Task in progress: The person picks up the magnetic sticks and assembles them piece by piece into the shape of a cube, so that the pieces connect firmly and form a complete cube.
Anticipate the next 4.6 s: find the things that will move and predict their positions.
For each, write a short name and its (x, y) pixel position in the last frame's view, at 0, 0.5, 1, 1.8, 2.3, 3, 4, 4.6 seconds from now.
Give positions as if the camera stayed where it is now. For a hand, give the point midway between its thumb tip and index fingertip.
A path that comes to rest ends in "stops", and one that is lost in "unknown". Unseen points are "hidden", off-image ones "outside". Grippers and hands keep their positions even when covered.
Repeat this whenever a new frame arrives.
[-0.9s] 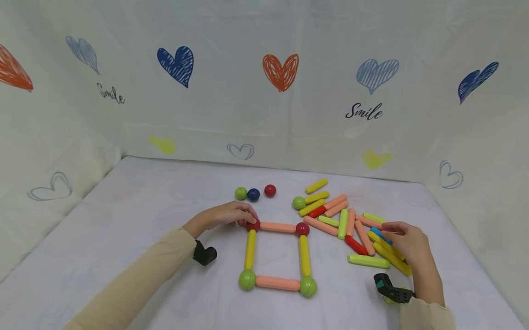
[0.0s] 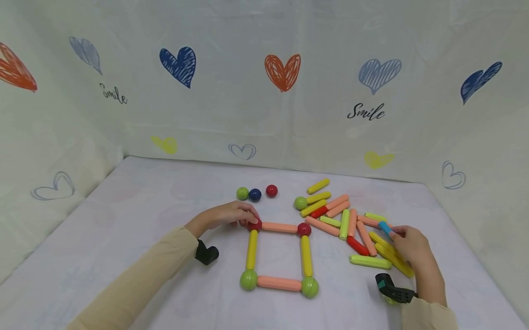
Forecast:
short blue magnetic stick: (388, 230) (362, 213) (308, 220) (268, 233) stops
right hand: (393, 234) (364, 214) (308, 224) (267, 240) (265, 241) (275, 236) (337, 214) (323, 230)

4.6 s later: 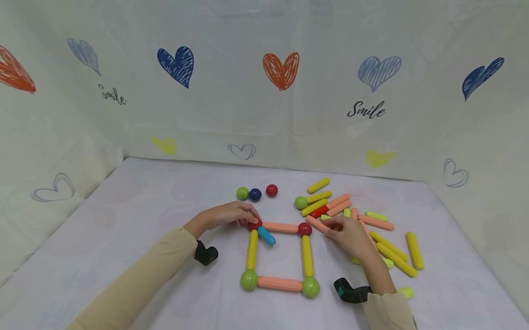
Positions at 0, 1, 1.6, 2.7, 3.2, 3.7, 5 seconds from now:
long pink magnetic stick: (322, 226) (289, 249) (287, 255) (293, 244) (290, 245) (285, 255) (280, 248)
square frame of magnetic sticks and balls: (279, 256) (279, 256) (279, 256) (279, 256) (279, 256) (279, 256) (275, 245)
right hand: (323, 229) (293, 260) (289, 266) (292, 247) (288, 251) (283, 259) (278, 251)

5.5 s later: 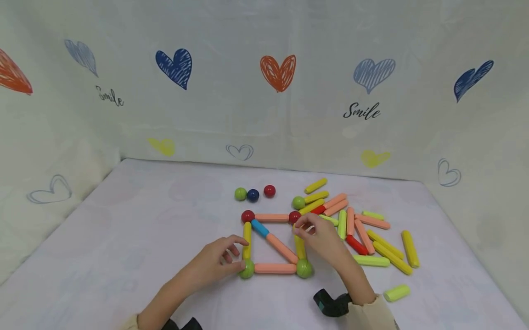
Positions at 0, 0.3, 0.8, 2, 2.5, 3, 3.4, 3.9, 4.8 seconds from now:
long lime magnetic stick: (342, 225) (342, 225) (341, 224) (280, 225) (244, 253) stops
left hand: (244, 258) (247, 270) (246, 270) (245, 270) (242, 271) (242, 271) (232, 233) (232, 192) (238, 194)
right hand: (295, 232) (336, 220) (338, 234) (274, 233) (239, 262) stops

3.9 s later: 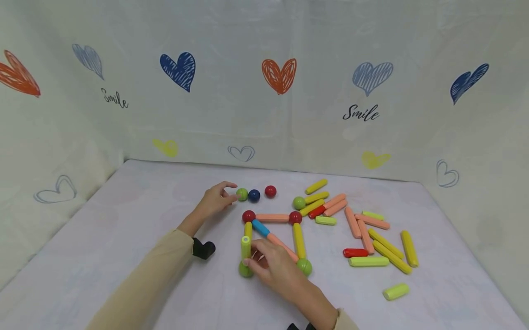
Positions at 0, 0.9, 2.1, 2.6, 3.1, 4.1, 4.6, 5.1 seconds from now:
green magnetic ball: (241, 194) (242, 194) (242, 222) (244, 228) (246, 231) stops
left hand: (234, 193) (240, 195) (240, 223) (242, 229) (245, 232) stops
right hand: (241, 260) (240, 260) (241, 259) (241, 259) (241, 260) (264, 240) (324, 211) (355, 222)

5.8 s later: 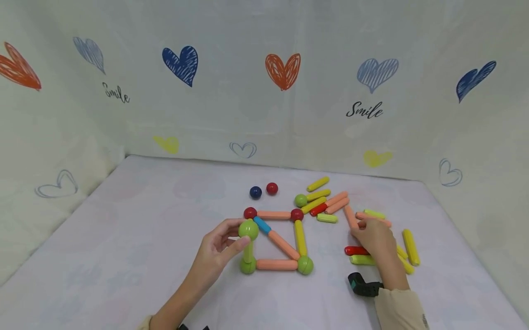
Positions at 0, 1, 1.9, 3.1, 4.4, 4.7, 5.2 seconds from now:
long pink magnetic stick: (352, 220) (315, 216) (284, 233) stops
green magnetic ball: (300, 200) (300, 200) (300, 200) (300, 200) (314, 197) (318, 196) (325, 222)
left hand: (247, 232) (244, 231) (255, 231) (266, 232) stops
right hand: (357, 232) (321, 225) (292, 237) (303, 198) (311, 195) (316, 193) (325, 221)

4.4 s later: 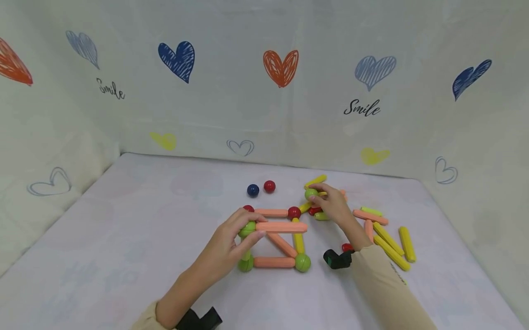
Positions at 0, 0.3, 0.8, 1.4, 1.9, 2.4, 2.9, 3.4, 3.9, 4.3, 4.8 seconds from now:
green magnetic ball: (312, 194) (315, 194) (323, 219) (317, 228) stops
long yellow magnetic stick: (306, 206) (306, 206) (306, 206) (306, 206) (306, 206) (306, 206) (302, 204) (301, 205) (304, 203) (325, 190) (333, 199)
right hand: (309, 193) (314, 191) (323, 218) (315, 228) (322, 213) (306, 203) (295, 210) (296, 211) (299, 209) (320, 191) (337, 193)

